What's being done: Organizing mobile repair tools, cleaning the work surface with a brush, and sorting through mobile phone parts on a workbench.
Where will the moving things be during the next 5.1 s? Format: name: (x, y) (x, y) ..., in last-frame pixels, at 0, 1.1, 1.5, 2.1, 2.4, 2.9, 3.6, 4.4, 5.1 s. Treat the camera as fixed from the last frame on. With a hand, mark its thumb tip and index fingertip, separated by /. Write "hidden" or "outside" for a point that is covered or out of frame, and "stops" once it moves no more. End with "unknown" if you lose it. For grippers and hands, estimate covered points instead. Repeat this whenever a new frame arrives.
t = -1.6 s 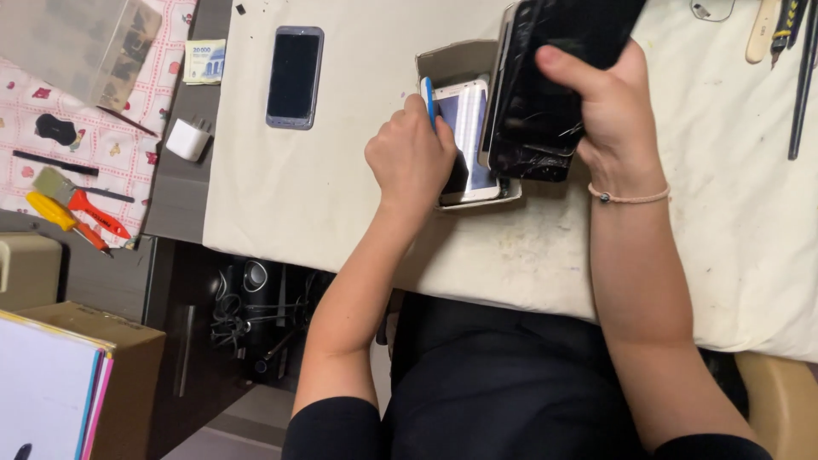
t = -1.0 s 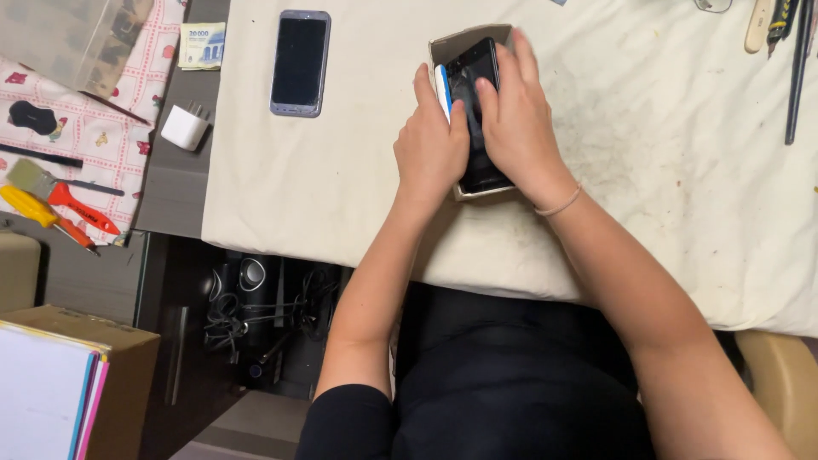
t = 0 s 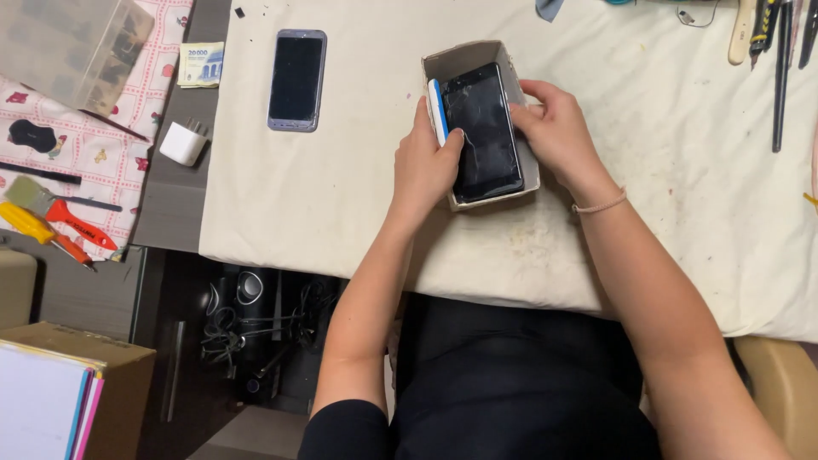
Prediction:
open cardboard box with yellow tape: (481, 125) (393, 30) (385, 35) (410, 0) (410, 0) (379, 21) (357, 38) stops
gray metal-backed smartphone: hidden hidden hidden (297, 3) (480, 91) (575, 104) (527, 105) (559, 96) (321, 26)
left hand: (453, 131)/(423, 98) outside (401, 1)/outside outside (413, 6)/outside (412, 44)/outside (515, 68)/(585, 58) (582, 96)/(561, 47) outside
right hand: (510, 105)/(499, 92) (467, 101)/(471, 77) (465, 99)/(477, 73) (470, 103)/(485, 72) (556, 117)/(515, 103) (597, 126)/(594, 108) (584, 131)/(585, 105) (566, 148)/(583, 94) (609, 114)/(613, 92)

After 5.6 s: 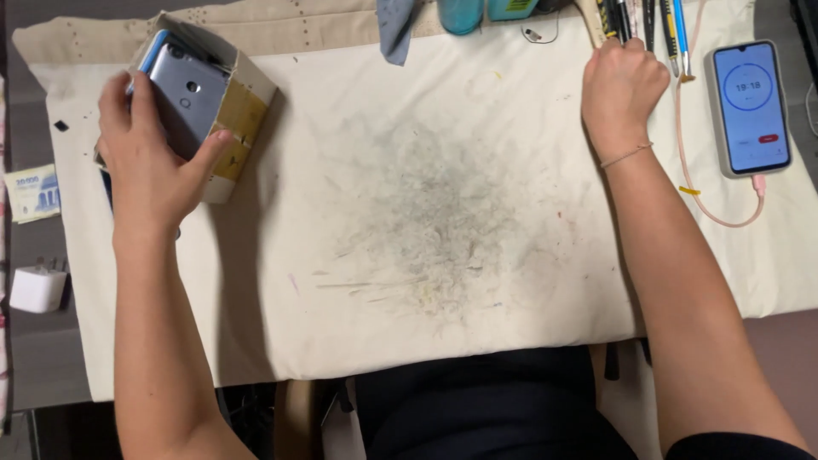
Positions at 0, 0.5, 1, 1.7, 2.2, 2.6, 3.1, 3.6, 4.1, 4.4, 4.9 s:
gray metal-backed smartphone: (187, 102) (185, 139) stops
flat wooden-handled brush: (593, 26) (578, 74) (316, 318) (261, 322) (217, 438) (228, 335) (299, 128) (366, 149) (465, 161) (433, 242) (533, 210)
left hand: (225, 130)/(143, 73) (185, 319)/(128, 307) (304, 403)/(247, 403) (328, 416)/(247, 406) (330, 421)/(278, 405) (327, 417)/(284, 410) (326, 420)/(276, 404) (324, 416)/(275, 403) (323, 419)/(272, 407) (325, 417)/(267, 405) (191, 401)/(219, 364)
right hand: (602, 53)/(616, 60) (577, 90)/(578, 70) (360, 334)/(357, 331) (306, 311)/(298, 297) (244, 399)/(240, 393) (281, 325)/(253, 315) (314, 149)/(306, 136) (389, 164)/(379, 158) (465, 193)/(462, 190) (472, 269)/(455, 252) (561, 241)/(533, 217)

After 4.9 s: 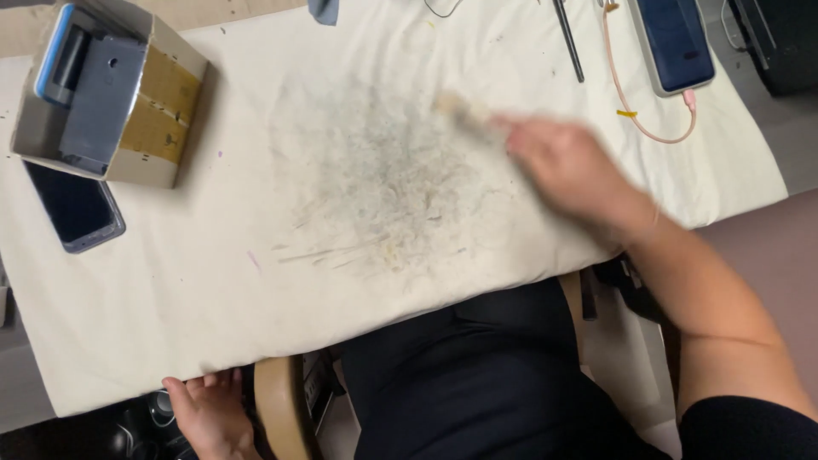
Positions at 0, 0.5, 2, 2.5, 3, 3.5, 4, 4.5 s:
flat wooden-handled brush: (478, 123) (411, 240) (560, 199) (515, 280) (452, 267) (375, 191) (310, 129) (324, 88)
right hand: (511, 152)/(482, 136) (451, 249)/(421, 235) (554, 247)/(550, 224) (556, 294)/(537, 277) (496, 267)/(470, 257) (416, 207)/(396, 189) (346, 134)/(332, 127) (347, 109)/(348, 110)

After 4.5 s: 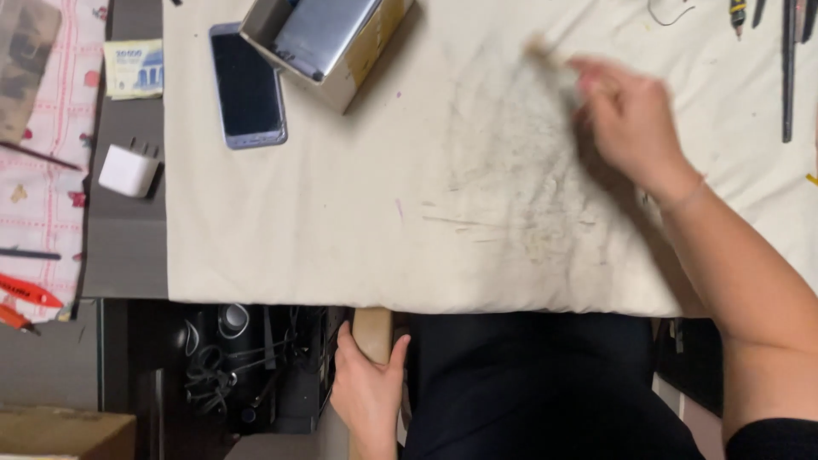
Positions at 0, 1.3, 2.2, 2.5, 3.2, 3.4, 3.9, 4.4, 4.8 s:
flat wooden-handled brush: (562, 69) (227, 219) (399, 332) (443, 206) (409, 151) (404, 315) (485, 162) (636, 66) (613, 126)
left hand: (406, 336)/(344, 326) (409, 347)/(358, 341) (400, 355)/(355, 344) (398, 354)/(354, 343) (396, 353)/(357, 346) (396, 354)/(352, 341) (398, 352)/(346, 335) (412, 324)/(364, 330) (400, 308)/(352, 332)
right hand: (580, 96)/(572, 98) (260, 263)/(240, 243) (449, 303)/(427, 298) (468, 244)/(462, 255) (426, 191)/(406, 181) (437, 282)/(431, 303) (553, 165)/(523, 157) (629, 101)/(608, 83) (637, 173)/(616, 144)

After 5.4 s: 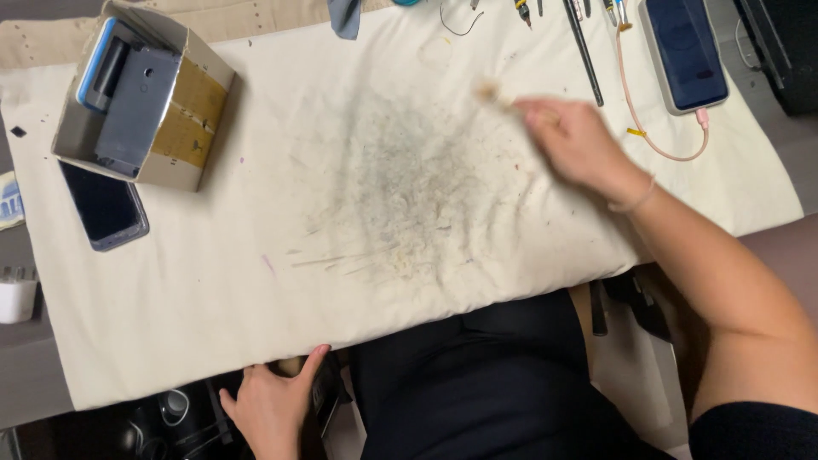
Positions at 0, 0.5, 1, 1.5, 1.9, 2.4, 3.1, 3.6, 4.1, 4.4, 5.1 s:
flat wooden-handled brush: (509, 105) (441, 205) (458, 273) (482, 259) (521, 310) (587, 174) (526, 338) (552, 369) (593, 9) outside outside
left hand: (324, 349)/(258, 360) (321, 350)/(256, 361) (319, 354)/(259, 365) (309, 353)/(265, 375) (305, 353)/(267, 368) (303, 353)/(269, 374) (301, 349)/(269, 363) (301, 348)/(270, 355) (305, 352)/(275, 371) (305, 351)/(274, 378) (183, 237)/(170, 217)
right hand: (523, 130)/(506, 129) (472, 176)/(447, 177) (489, 283)/(472, 268) (503, 291)/(494, 261) (553, 313)/(524, 306) (595, 201)/(587, 171) (559, 354)/(521, 336) (581, 376)/(541, 370) (578, 51)/(585, 49) (554, 5)/outside (462, 91)/(464, 61)

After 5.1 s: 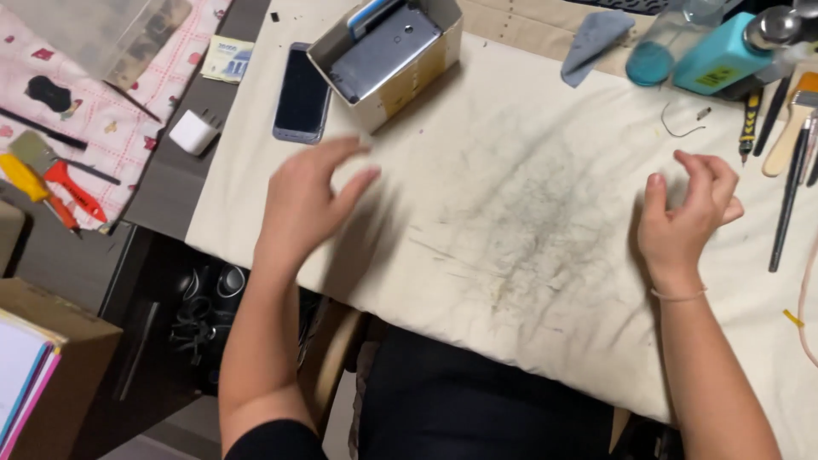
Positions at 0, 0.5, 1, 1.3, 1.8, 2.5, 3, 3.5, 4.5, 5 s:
gray metal-backed smartphone: (383, 54) (391, 39) outside (545, 99) (558, 142) (550, 156) (554, 176) (546, 191) (547, 183) (552, 184)
black and yellow metal pry tool: outside outside outside outside outside outside (689, 201) (732, 236) (641, 228) (641, 228)
left hand: (375, 170)/(368, 148) (393, 64)/(343, 44) (422, 20)/outside (567, 112)/(562, 99) (568, 138)/(555, 141) (551, 130)/(562, 154) (562, 149)/(563, 158) (529, 147)/(567, 174) (577, 198)/(544, 144) (585, 200)/(558, 138)
right hand: (657, 180)/(676, 156) (632, 182)/(634, 174) (736, 181)/(738, 172) (744, 180)/(754, 173) outside outside (690, 192)/(786, 181) (696, 213)/(686, 195) (699, 240)/(734, 239) outside

